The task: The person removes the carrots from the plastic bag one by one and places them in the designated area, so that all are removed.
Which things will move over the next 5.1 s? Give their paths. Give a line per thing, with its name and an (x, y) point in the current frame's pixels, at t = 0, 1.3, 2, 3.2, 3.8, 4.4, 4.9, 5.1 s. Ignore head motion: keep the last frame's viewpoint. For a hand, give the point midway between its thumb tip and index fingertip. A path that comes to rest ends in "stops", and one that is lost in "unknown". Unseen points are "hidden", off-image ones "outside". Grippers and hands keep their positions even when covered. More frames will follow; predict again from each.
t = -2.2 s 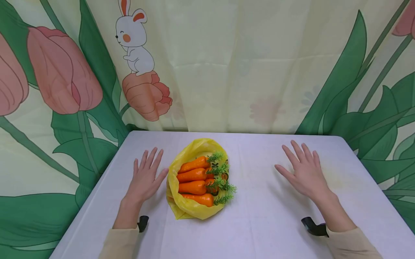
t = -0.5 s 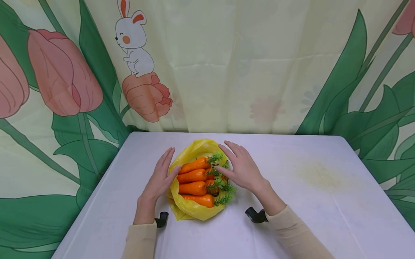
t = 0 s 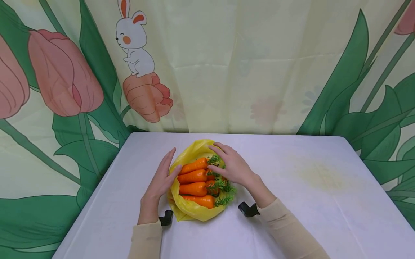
orange carrot with green top: (195, 165) (195, 165) (194, 165) (205, 160) (232, 149) (246, 147) (248, 154) (249, 154)
right hand: (211, 157) (199, 161) (199, 165) (216, 159) (242, 149) (256, 147) (258, 153) (258, 153)

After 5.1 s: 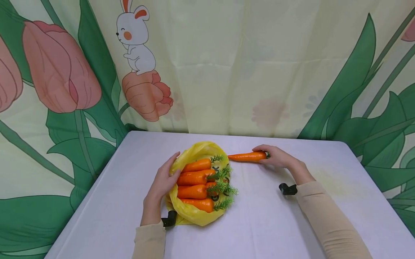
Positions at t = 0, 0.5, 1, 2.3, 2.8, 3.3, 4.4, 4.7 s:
right hand: (259, 156) (259, 157) (260, 151) (250, 149) (227, 151) (204, 159) (194, 178) (194, 178)

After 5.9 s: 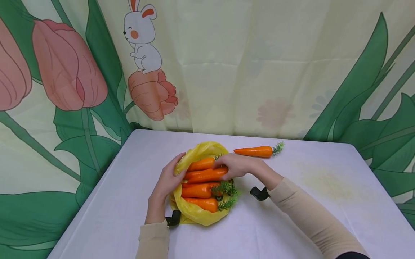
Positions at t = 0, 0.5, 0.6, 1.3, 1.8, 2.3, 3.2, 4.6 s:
orange carrot with green top: (207, 175) (214, 172) (217, 171) (239, 162) (255, 159) (258, 163) (258, 164) (254, 160)
right hand: (219, 175) (226, 172) (228, 171) (248, 163) (266, 161) (268, 165) (272, 165) (256, 158)

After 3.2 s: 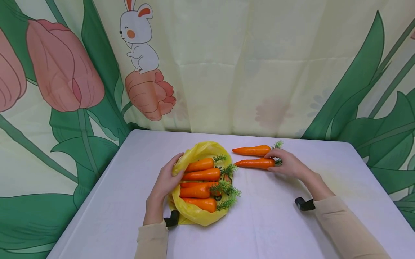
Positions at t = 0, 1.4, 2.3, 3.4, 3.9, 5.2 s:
orange carrot with green top: (203, 175) (203, 175) (203, 175) (201, 174) (202, 174) (222, 165)
right hand: (270, 165) (255, 157) (219, 161) (212, 175) (212, 175) (236, 166)

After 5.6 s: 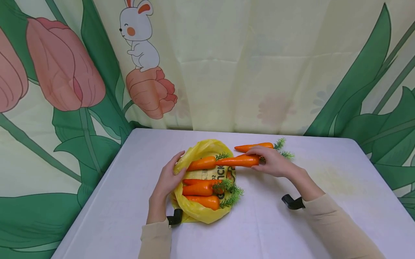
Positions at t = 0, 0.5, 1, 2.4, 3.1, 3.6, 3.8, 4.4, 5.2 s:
orange carrot with green top: (240, 161) (255, 163) (261, 166) (261, 171) (258, 168) (263, 173) stops
right hand: (252, 163) (267, 165) (273, 168) (274, 173) (273, 170) (272, 167) (268, 165) (243, 159) (217, 159)

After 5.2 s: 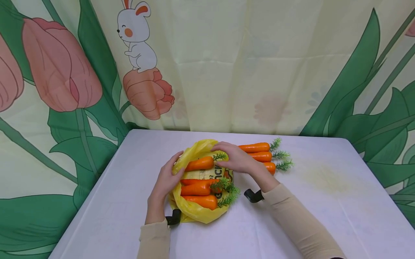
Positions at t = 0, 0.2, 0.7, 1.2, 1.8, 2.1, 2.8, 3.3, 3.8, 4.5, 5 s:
orange carrot with green top: (200, 164) (200, 164) (200, 164) (200, 164) (199, 165) (199, 165) (202, 165) (209, 163) (220, 162) (244, 164) (257, 171)
right hand: (215, 158) (212, 161) (207, 163) (205, 166) (204, 166) (204, 166) (208, 164) (217, 163) (228, 164) (252, 166) (268, 174)

